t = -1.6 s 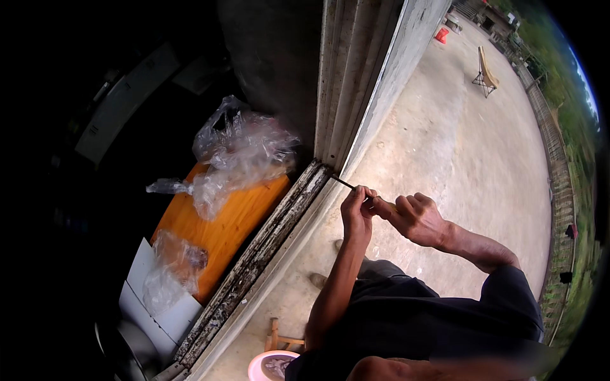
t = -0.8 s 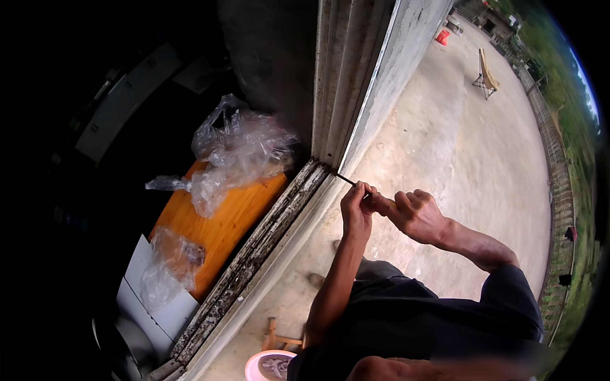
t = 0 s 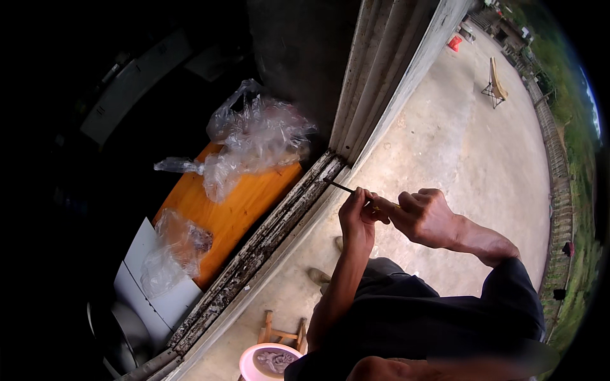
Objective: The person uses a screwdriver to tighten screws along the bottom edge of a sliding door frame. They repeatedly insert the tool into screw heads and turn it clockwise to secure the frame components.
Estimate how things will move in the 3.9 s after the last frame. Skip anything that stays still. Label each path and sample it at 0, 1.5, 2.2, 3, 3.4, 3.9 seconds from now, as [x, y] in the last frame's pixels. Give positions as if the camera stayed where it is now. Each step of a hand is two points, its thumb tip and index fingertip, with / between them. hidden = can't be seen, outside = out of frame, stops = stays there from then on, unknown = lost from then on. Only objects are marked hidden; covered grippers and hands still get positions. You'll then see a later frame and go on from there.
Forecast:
yellow-handled screwdriver: [372, 202] [361, 188] [344, 182] [325, 192] [322, 192] [319, 192]
left hand: [356, 189]/[370, 196] [341, 180]/[357, 183] [324, 184]/[339, 177] [306, 196]/[320, 187] [301, 196]/[313, 187] [300, 197]/[311, 189]
right hand: [395, 217]/[378, 197] [384, 196]/[367, 181] [370, 174]/[348, 174] [347, 181]/[326, 183] [348, 185]/[325, 183] [342, 183]/[322, 184]

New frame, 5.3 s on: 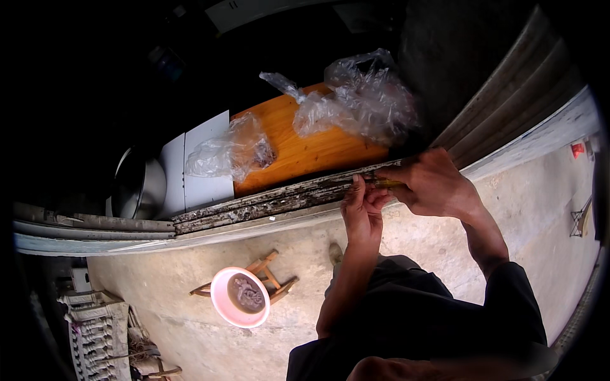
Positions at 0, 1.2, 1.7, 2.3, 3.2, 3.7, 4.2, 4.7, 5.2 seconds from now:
yellow-handled screwdriver: [379, 183] [335, 181] [353, 192] [329, 181] [306, 178] [270, 189] [294, 183] [287, 195] [254, 201]
left hand: [349, 179]/[361, 178] [317, 182]/[332, 179] [333, 188]/[349, 187] [309, 184]/[321, 180] [287, 184]/[300, 178] [252, 195]/[262, 189] [283, 194]/[293, 187] [190, 247]/[193, 239] [199, 239]/[194, 223]
right hand: [392, 189]/[377, 172] [354, 184]/[338, 174] [373, 197]/[351, 178] [350, 186]/[327, 172] [339, 170]/[306, 166] [305, 185]/[268, 183] [323, 189]/[299, 174] [319, 190]/[286, 193] [285, 202]/[251, 201]

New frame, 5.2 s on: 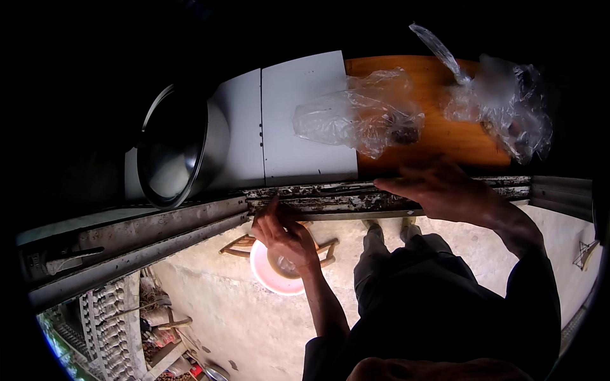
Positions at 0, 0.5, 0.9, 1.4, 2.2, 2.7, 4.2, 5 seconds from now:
yellow-handled screwdriver: [379, 184] [358, 186] [362, 203] [355, 189] [379, 196] [286, 182] [257, 177] [259, 182]
left hand: [281, 220]/[277, 199] [284, 205]/[285, 194] [279, 227]/[285, 217] [270, 222]/[268, 218] [315, 227]/[315, 222] [318, 229]/[317, 226] [303, 231]/[304, 226] [303, 239]/[304, 234]
right hand: [418, 192]/[378, 184] [392, 191]/[353, 184] [399, 205]/[363, 199] [400, 202]/[356, 187] [415, 211]/[381, 197] [328, 176]/[296, 172] [305, 178]/[300, 174] [302, 177]/[287, 173]

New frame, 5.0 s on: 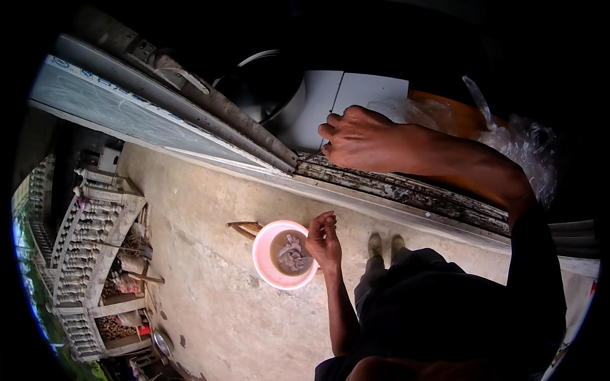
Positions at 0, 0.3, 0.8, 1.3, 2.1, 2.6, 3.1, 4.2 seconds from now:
yellow-handled screwdriver: [324, 141] [318, 157] [335, 171] [344, 161] [368, 159] [371, 165] [400, 181] [404, 196]
left hand: [327, 217]/[330, 214] [327, 218]/[328, 215] [344, 186]/[325, 171] [336, 170]/[328, 154] [319, 223]/[312, 210] [319, 228]/[318, 217] [378, 188]/[369, 168] [380, 194]/[382, 179]
right hand: [358, 150]/[348, 143] [344, 160]/[338, 150] [366, 176]/[358, 167] [350, 174]/[339, 160] [356, 163]/[359, 160] [355, 171]/[358, 167] [387, 180]/[389, 179] [399, 192]/[399, 191]

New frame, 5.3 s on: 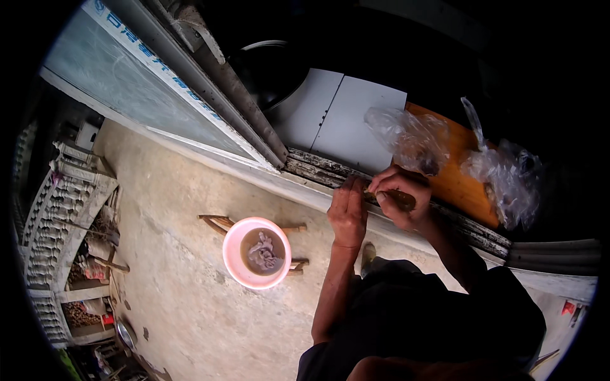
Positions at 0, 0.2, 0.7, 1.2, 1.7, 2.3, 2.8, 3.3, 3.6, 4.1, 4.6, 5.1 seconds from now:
yellow-handled screwdriver: [385, 198] [390, 205] [384, 200] [392, 209] [435, 218] [426, 220] [411, 209] [434, 223] [426, 218] [442, 226] [420, 212] [425, 220]
left hand: [361, 192]/[363, 178] [360, 195]/[364, 182] [359, 194]/[362, 181] [361, 198]/[365, 185] [400, 210]/[407, 197] [391, 209]/[398, 196] [383, 203]/[391, 191] [400, 212]/[408, 200] [395, 208]/[403, 196] [405, 215]/[413, 204] [392, 206]/[398, 195] [392, 207]/[399, 196]
right hand: [383, 195]/[384, 193] [382, 200]/[384, 198] [383, 198]/[382, 197] [386, 202]/[386, 202] [427, 216]/[428, 214] [420, 215]/[420, 213] [413, 212]/[413, 210] [433, 220]/[432, 218] [427, 217]/[427, 216] [438, 223]/[438, 223] [422, 214]/[421, 214] [424, 216]/[423, 215]

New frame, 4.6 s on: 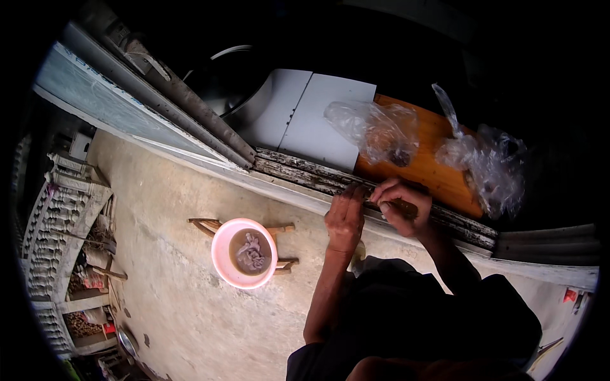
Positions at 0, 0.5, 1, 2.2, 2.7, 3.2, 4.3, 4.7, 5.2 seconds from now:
yellow-handled screwdriver: [387, 204] [392, 212] [394, 213] [395, 206] [389, 213] [378, 211] [399, 201] [397, 208] [377, 206]
left hand: [360, 199]/[365, 188] [360, 200]/[365, 188] [361, 203]/[367, 193] [362, 203]/[367, 194] [355, 203]/[361, 194] [347, 202]/[355, 193] [368, 193]/[375, 183] [358, 193]/[366, 183] [352, 192]/[357, 180]
right hand: [387, 206]/[386, 205] [390, 208]/[388, 206] [388, 209]/[387, 208] [389, 205]/[389, 204] [380, 212]/[380, 211] [375, 213]/[375, 210] [397, 200]/[396, 196] [387, 204]/[388, 201] [367, 200]/[365, 196]

